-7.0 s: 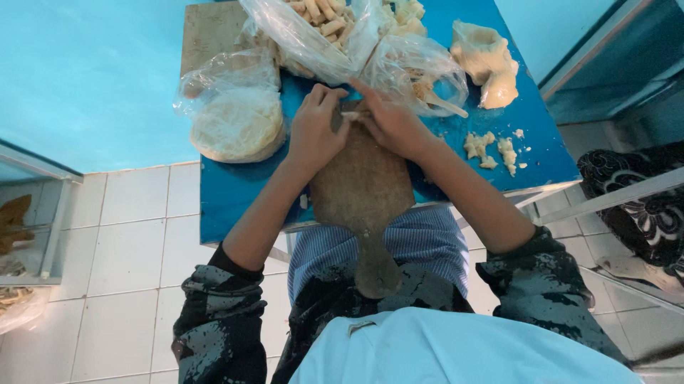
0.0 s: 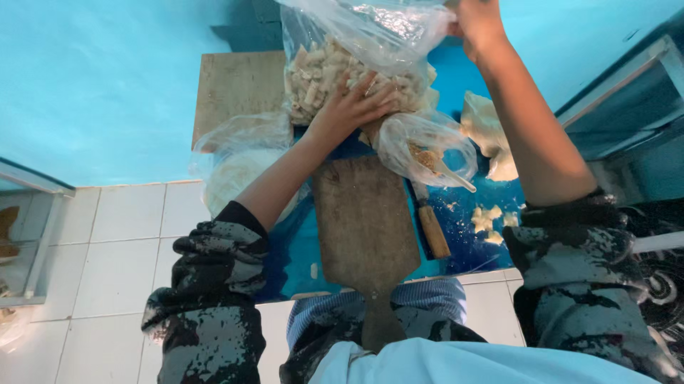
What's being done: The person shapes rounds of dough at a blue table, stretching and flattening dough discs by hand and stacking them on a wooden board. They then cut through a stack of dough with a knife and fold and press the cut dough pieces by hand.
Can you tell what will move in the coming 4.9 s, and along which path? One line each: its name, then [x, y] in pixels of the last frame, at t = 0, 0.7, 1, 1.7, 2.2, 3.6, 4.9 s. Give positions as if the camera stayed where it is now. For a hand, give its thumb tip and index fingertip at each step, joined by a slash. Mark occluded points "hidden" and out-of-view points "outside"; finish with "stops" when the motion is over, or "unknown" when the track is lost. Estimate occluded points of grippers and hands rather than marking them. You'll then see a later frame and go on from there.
large plastic bag of dough rolls: [358, 66] [360, 89] stops
clear plastic bag of dough discs: [244, 176] [244, 176] [244, 176] [258, 166] [279, 160] [288, 157] [324, 154]
left hand: [369, 106]/[402, 94] [306, 114]/[275, 56] [243, 144]/[210, 114] [280, 177]/[272, 174] [255, 155]/[252, 129] [208, 168]/[200, 161] [307, 179]/[245, 142]
right hand: outside [453, 23]/outside [405, 145]/[431, 89] [301, 186]/[290, 127] [329, 190]/[340, 142] [295, 195]/[271, 182] [325, 181]/[317, 147]

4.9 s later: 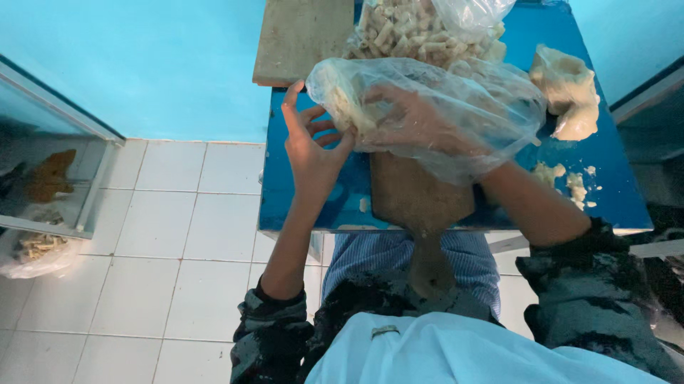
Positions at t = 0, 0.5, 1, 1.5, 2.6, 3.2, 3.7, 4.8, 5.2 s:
clear plastic bag of dough discs: [374, 107] [369, 105] [369, 115] [365, 114] [357, 135] [337, 149] [321, 143] [299, 152] [301, 156]
thick stack of dough discs: hidden hidden hidden hidden [346, 124] [367, 133] [536, 81] [430, 162] [430, 162]
left hand: [354, 130]/[300, 83] [356, 121]/[297, 80] [336, 125]/[297, 90] [335, 117]/[305, 91] [324, 123]/[308, 99] [303, 144]/[299, 129] [294, 152]/[262, 115] [280, 152]/[288, 136] [287, 211]/[249, 154]
right hand: [371, 135]/[366, 101] [363, 112]/[364, 92] [364, 123]/[358, 97] [344, 121]/[341, 74] [353, 148]/[358, 109] [391, 128]/[392, 106] [558, 67]/[567, 41] [342, 210]/[292, 138] [332, 189]/[301, 155]

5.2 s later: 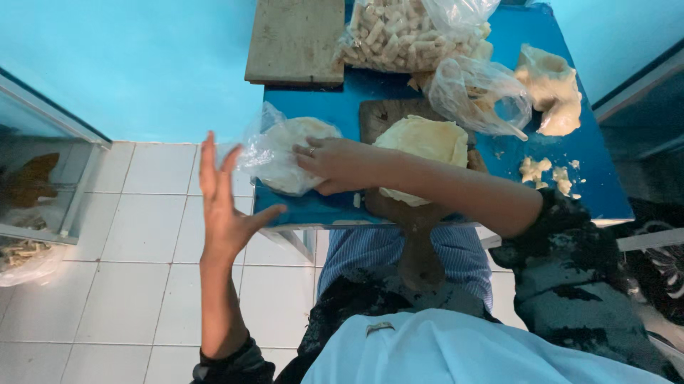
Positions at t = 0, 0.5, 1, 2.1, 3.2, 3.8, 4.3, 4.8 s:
clear plastic bag of dough discs: [293, 155] [310, 116] [312, 131] [302, 128] stops
thick stack of dough discs: [423, 149] [423, 149] [423, 149] [427, 155] [409, 155] [466, 166] [450, 168] [341, 104]
left hand: [280, 211]/[240, 153] [298, 124]/[289, 107] [297, 101]/[276, 86] [403, 148]/[395, 140] [403, 128]/[385, 119] [435, 172]/[443, 159] [430, 170]/[429, 152] [311, 65]/[302, 44]
right hand: [324, 188]/[293, 155] [326, 111]/[324, 68] [446, 145]/[459, 125] [457, 150]/[483, 124] [401, 205]/[419, 161] [435, 188]/[525, 144] [447, 177]/[522, 143] [549, 186]/[570, 142]

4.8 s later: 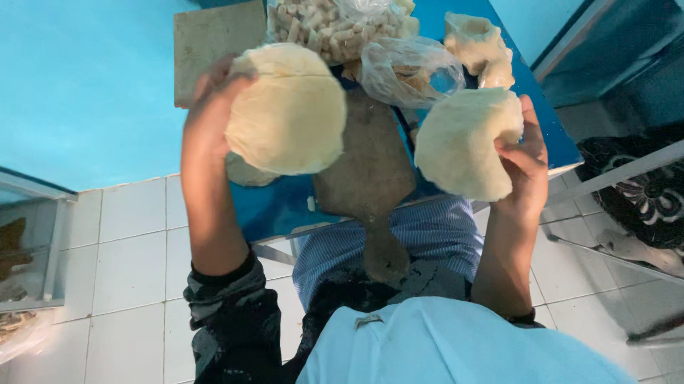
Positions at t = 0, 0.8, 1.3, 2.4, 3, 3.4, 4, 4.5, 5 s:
thick stack of dough discs: [285, 109] [234, 121] stops
thin stack of dough discs: [468, 143] [359, 147] [363, 178] [328, 174] [276, 151] [264, 159] stops
thin dough disc: hidden hidden hidden [386, 156] [427, 187] [395, 213] [364, 156] [362, 163] [368, 160]
left hand: [246, 76]/[235, 56] [335, 145]/[348, 130] [347, 191]/[351, 183] [307, 172]/[312, 173] [250, 128]/[231, 112] [390, 207]/[390, 192] [342, 184]/[344, 174] [328, 199]/[335, 184] [349, 171]/[337, 164]
right hand: [503, 146]/[516, 100] [377, 188]/[368, 133] [364, 191]/[390, 140] [430, 154]/[437, 132] [454, 146]/[453, 114] [412, 177]/[404, 143] [401, 184]/[386, 174] [398, 169]/[388, 152] [387, 140]/[387, 109]

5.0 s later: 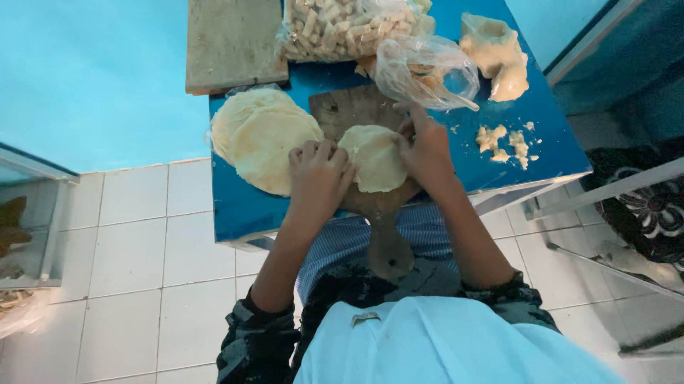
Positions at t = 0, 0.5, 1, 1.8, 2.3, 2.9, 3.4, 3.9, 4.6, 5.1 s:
thin dough disc: [374, 158] [376, 157] [378, 156] [378, 156] [377, 149] [446, 189] [493, 201] [420, 150] [450, 214] [379, 100]
thin dough disc: hidden hidden hidden [287, 144] [283, 138] [354, 160] [394, 176] [374, 147] stops
left hand: [355, 168]/[343, 160] [344, 172]/[359, 150] [334, 156]/[328, 134] [259, 116]/[251, 114] [246, 100]/[240, 100] [350, 123]/[346, 113] [373, 155]/[368, 149] [340, 125]/[340, 110] [433, 200]/[431, 182] [363, 116]/[360, 109]
right hand: [394, 139]/[396, 107] [398, 148]/[395, 120] [389, 221]/[378, 193] [388, 201]/[389, 177] [363, 174]/[359, 142] [418, 143]/[430, 83] [431, 170]/[432, 90] [385, 117]/[373, 76] [452, 196]/[439, 125] [419, 112]/[417, 83]

